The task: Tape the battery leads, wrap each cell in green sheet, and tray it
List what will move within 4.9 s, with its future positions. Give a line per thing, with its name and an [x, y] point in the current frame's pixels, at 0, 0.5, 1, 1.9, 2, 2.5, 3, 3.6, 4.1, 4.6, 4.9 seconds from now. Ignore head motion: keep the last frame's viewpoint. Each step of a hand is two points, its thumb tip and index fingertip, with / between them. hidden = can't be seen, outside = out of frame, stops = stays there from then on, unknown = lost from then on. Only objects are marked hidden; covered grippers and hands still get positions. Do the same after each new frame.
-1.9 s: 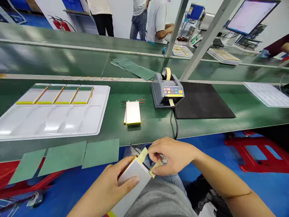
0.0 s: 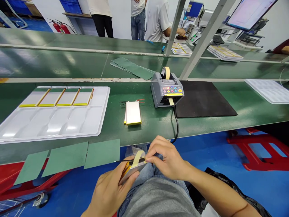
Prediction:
silver pouch battery with yellow edges: [132, 172] [132, 172] [131, 173] [133, 175] [133, 176] [136, 174] [133, 190] [110, 179] stops
beige tape strip: [137, 158] [139, 162] [135, 164] [135, 168] [135, 170] [136, 168] [133, 166] hidden hidden hidden hidden
beige tape strip: [145, 157] [146, 160] [143, 160] hidden hidden hidden [145, 169] hidden hidden hidden hidden
left hand: [134, 174]/[130, 161] [134, 175]/[131, 166] [132, 174]/[130, 167] [139, 178]/[136, 157] [139, 178]/[139, 161] [138, 177]/[139, 163] [136, 179]/[134, 166] [115, 165]/[115, 166] [112, 164]/[112, 165] [108, 162]/[108, 175] [107, 162]/[111, 172]
right hand: [146, 157]/[148, 161] [147, 163]/[150, 165] [142, 163]/[141, 158] [139, 166]/[143, 167] [139, 166]/[143, 167] [140, 166]/[143, 167] [140, 149]/[138, 153] [120, 168]/[122, 156] [116, 169]/[119, 157] [113, 161]/[120, 161] [112, 159]/[120, 160]

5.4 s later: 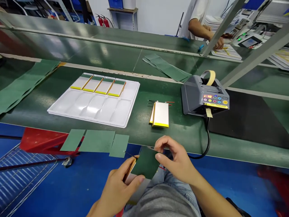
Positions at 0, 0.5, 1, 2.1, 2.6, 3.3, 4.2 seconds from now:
silver pouch battery with yellow edges: [140, 180] [151, 186] [151, 198] [126, 90] [129, 89] stops
silver pouch battery with yellow edges: [161, 115] [161, 115] [161, 115] [161, 115] [161, 115] [162, 115] [143, 154]
green insulation sheet: [147, 162] [162, 186] [160, 181] [130, 84] [132, 83] stops
left hand: [142, 173]/[141, 157] [154, 190]/[149, 155] [156, 187]/[157, 173] [128, 82]/[125, 80] [133, 83]/[129, 78] [169, 117]/[160, 101] [152, 151]/[150, 142]
right hand: [157, 154]/[157, 151] [153, 176]/[160, 179] outside/[146, 164] [173, 145]/[169, 145] [178, 144]/[173, 145] [208, 115]/[207, 120] [216, 124]/[236, 110]

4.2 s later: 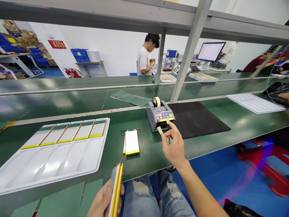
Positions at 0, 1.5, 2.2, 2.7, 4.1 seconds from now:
silver pouch battery with yellow edges: [114, 193] outside outside [127, 212] outside
beige tape strip: [160, 131] [142, 188] [142, 193] [132, 181] [139, 215]
beige tape strip: [168, 121] [151, 189] [156, 202] [143, 183] [145, 203]
left hand: [120, 184]/[123, 176] outside/[142, 193] outside/[143, 199] [131, 206]/[126, 189] outside/[134, 212]
right hand: [165, 135]/[169, 122] [152, 194]/[153, 184] [155, 214]/[157, 202] [146, 188]/[146, 180] [145, 209]/[147, 201]

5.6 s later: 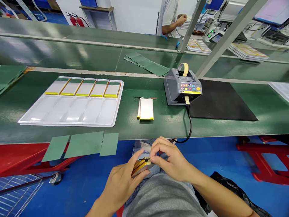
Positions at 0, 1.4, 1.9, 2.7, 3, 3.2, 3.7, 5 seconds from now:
silver pouch battery with yellow edges: [141, 168] [133, 179] [122, 190] [106, 171] [106, 172] [105, 172] [104, 189] [126, 185]
green insulation sheet: [109, 145] [109, 145] [109, 145] [109, 145] [109, 145] [109, 145] [105, 159] [131, 164]
beige tape strip: [142, 163] hidden [118, 169] hidden hidden hidden hidden hidden
beige tape strip: [149, 162] [137, 175] [130, 169] hidden hidden hidden hidden hidden
left hand: [146, 172]/[143, 152] [138, 183]/[137, 171] [123, 181]/[122, 172] [109, 160]/[111, 158] [109, 160]/[111, 157] [107, 158]/[109, 160] [98, 170]/[105, 166] [128, 166]/[135, 161]
right hand: [150, 158]/[151, 160] [135, 178]/[137, 161] [131, 164]/[130, 155] [110, 165]/[113, 155] [109, 165]/[112, 155] [109, 158]/[112, 157] [106, 168]/[114, 169] [134, 154]/[127, 154]

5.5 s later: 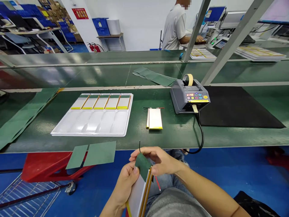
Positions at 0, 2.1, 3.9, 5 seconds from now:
silver pouch battery with yellow edges: [139, 188] [67, 122] stops
silver pouch battery with yellow edges: [155, 119] [155, 119] [142, 154] [159, 193]
green insulation sheet: [143, 165] [71, 114] stops
beige tape strip: [195, 108] [195, 108] [189, 109] [169, 159]
beige tape strip: hidden hidden [201, 102] [159, 130]
left hand: [141, 165]/[143, 173] [92, 110]/[87, 103] [149, 148]/[146, 144] [164, 186]/[164, 161]

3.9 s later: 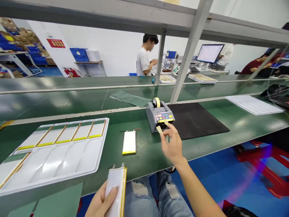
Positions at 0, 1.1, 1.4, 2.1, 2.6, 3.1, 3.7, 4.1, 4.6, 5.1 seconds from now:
silver pouch battery with yellow edges: [115, 193] outside outside outside outside outside outside outside outside outside
beige tape strip: [159, 130] [141, 192] [135, 188] [135, 190] [122, 184] [130, 195] [129, 197] [129, 197] outside [120, 202]
beige tape strip: [166, 123] [131, 158] [148, 204] [148, 200] [134, 184] [137, 194] [135, 192] [134, 192] [135, 196] [135, 201]
left hand: [121, 183]/[122, 177] outside/[140, 195] outside/[135, 190] outside/[135, 194] [122, 212]/[118, 192] outside/[122, 202] outside/[123, 204] outside/[120, 204] outside outside/[117, 209]
right hand: [162, 135]/[167, 124] [141, 202]/[133, 160] [148, 201]/[155, 195] [146, 211]/[150, 194] [138, 193]/[138, 183] [136, 198]/[138, 197] [135, 200]/[138, 197] [135, 198]/[138, 198] outside/[146, 208] outside/[130, 192]

